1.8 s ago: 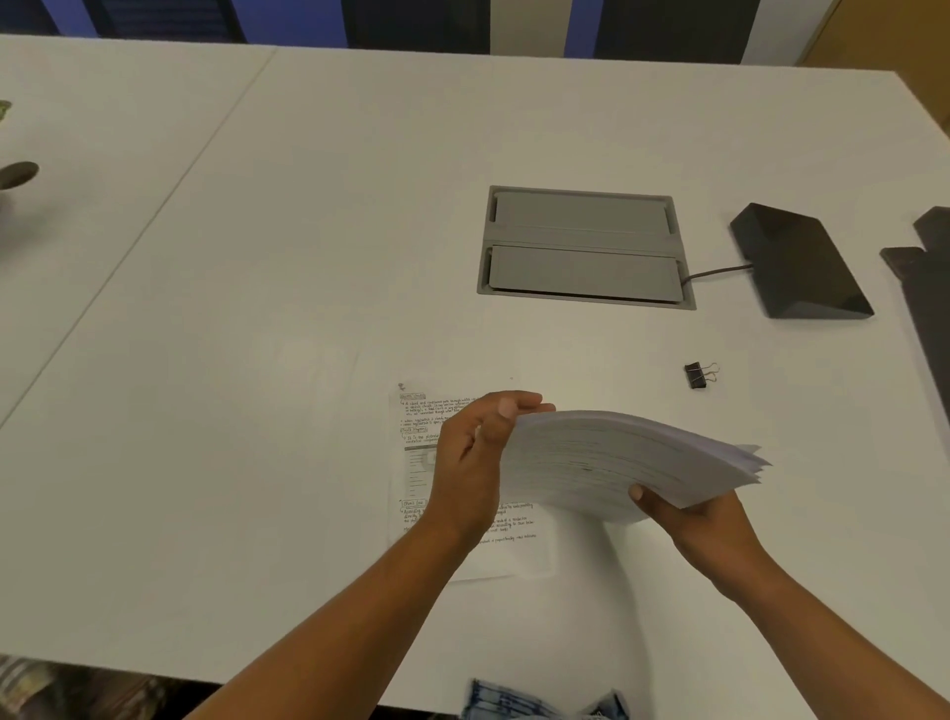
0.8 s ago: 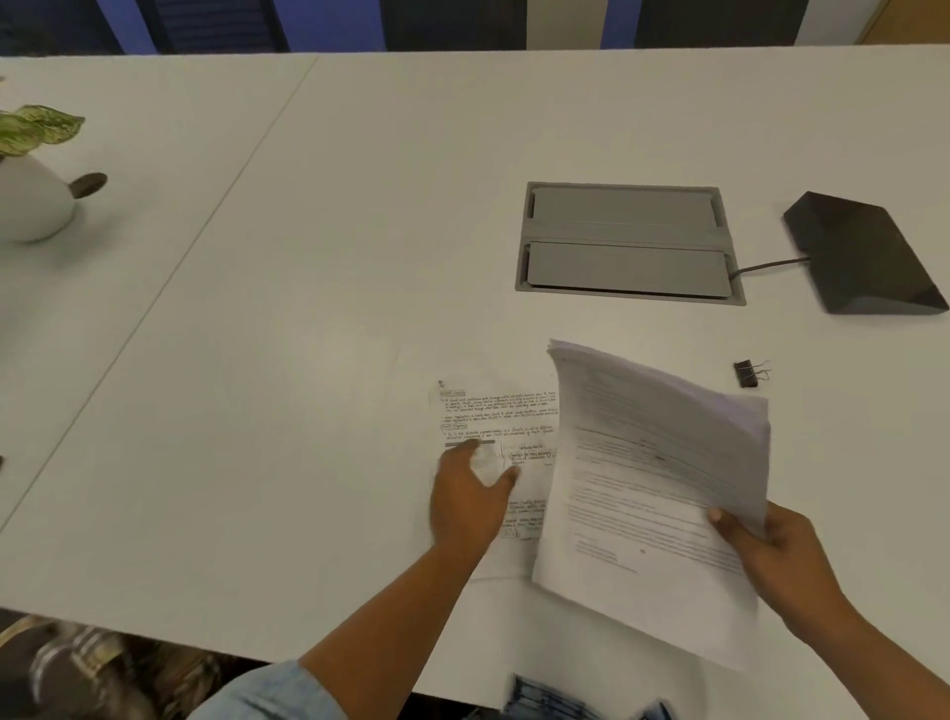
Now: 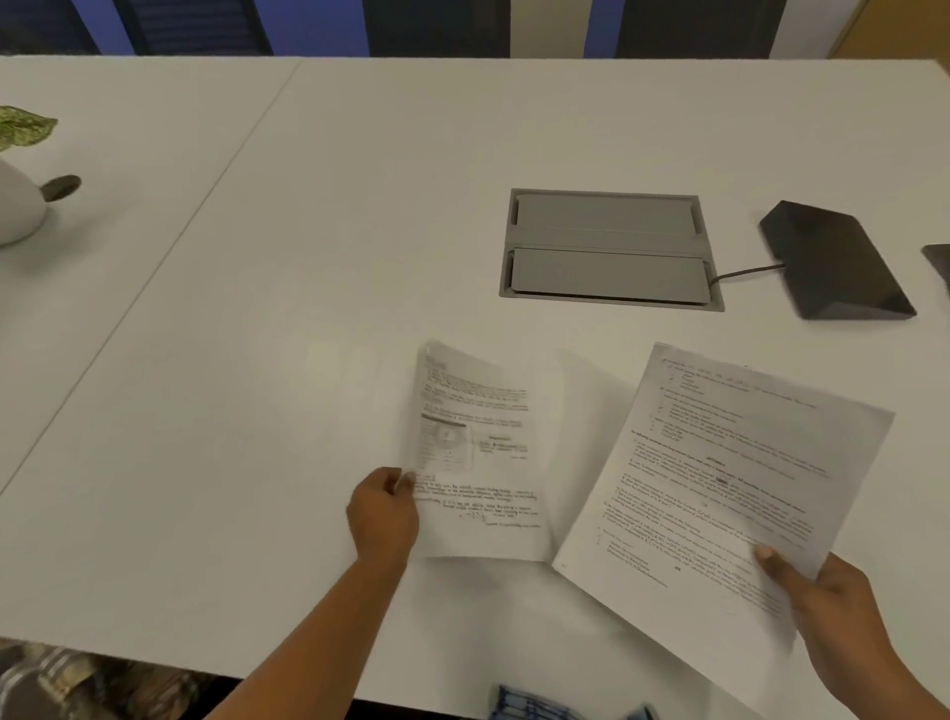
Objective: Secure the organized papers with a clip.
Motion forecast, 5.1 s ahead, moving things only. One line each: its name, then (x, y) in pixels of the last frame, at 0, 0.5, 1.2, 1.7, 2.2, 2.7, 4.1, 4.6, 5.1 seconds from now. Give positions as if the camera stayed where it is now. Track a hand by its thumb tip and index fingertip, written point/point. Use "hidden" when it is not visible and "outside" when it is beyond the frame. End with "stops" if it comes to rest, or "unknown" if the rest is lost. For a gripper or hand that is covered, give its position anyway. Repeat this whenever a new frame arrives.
stack of printed papers: (720, 512) (708, 499) (600, 500) (645, 392) (627, 419) (612, 414) (607, 421) (610, 420) (586, 422)
handwritten sheet with diagram: (479, 457) (639, 446) (652, 491) (690, 401) (698, 399) (685, 365) (650, 403) (632, 402) (577, 396)
left hand: (407, 473)/(411, 482) (473, 476)/(467, 492) (535, 471)/(543, 453) (557, 427)/(570, 395) (580, 371)/(585, 365) (552, 378)/(569, 379) (516, 430)/(525, 405) (522, 430)/(522, 402) (497, 350)/(419, 310)
right hand: (759, 548)/(757, 533) (697, 524)/(689, 507) (672, 479)/(647, 468) (666, 435)/(669, 397) (673, 413)/(672, 382) (673, 442)/(730, 405) (681, 456)/(687, 428) (672, 445)/(675, 420) (654, 467)/(652, 439)

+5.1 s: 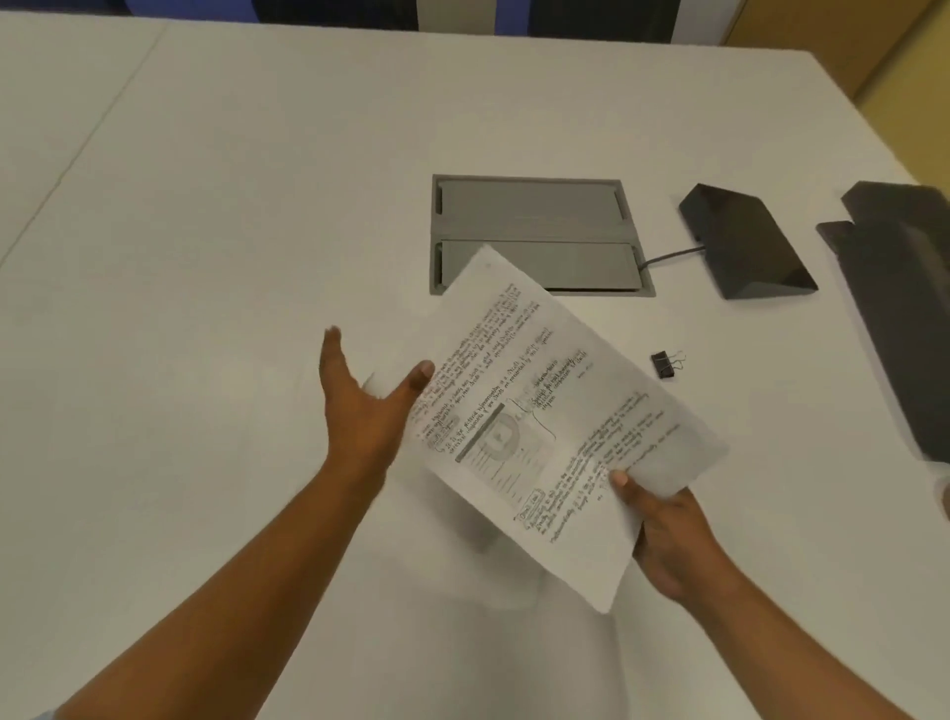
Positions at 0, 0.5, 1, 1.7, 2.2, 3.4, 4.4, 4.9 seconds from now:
black binder clip: (663, 365) (663, 365) (663, 365) (663, 365) (663, 365) (530, 329) (482, 344) (485, 346)
left hand: (433, 363)/(336, 321) (474, 355)/(472, 357) (478, 363)/(481, 362) (478, 357)/(477, 358) (475, 357)/(478, 359) (472, 356)/(478, 359) (475, 368)/(469, 367) (473, 361)/(468, 365)
right hand: (611, 474)/(607, 443) (594, 508)/(588, 490) (669, 400)/(674, 398) (600, 450)/(623, 460) (647, 372)/(659, 374) (536, 333)/(533, 310) (489, 344)/(487, 329) (517, 317)/(534, 285)

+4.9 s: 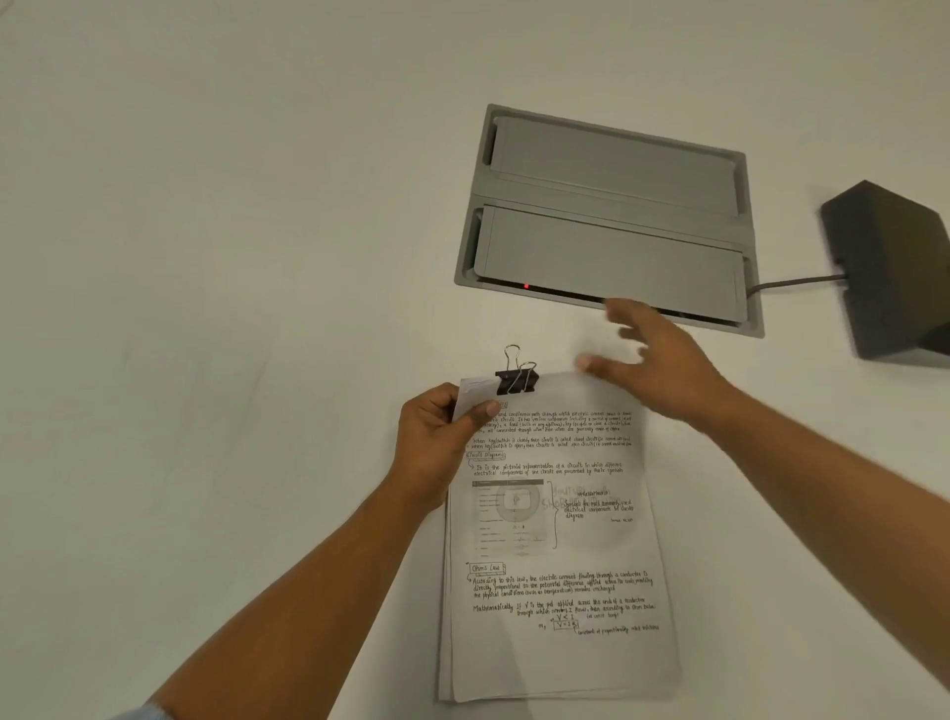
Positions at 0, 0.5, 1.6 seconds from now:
stack of printed papers: (557, 527) (567, 504) (565, 443)
handwritten sheet with diagram: (557, 527) (567, 504) (565, 443)
black binder clip: (517, 380) (505, 353) (542, 311)
left hand: (497, 406)/(488, 402) (490, 384)/(487, 380) (525, 504)/(498, 433)
right hand: (574, 362)/(604, 304) (639, 481)/(621, 470) (584, 527)/(607, 454)

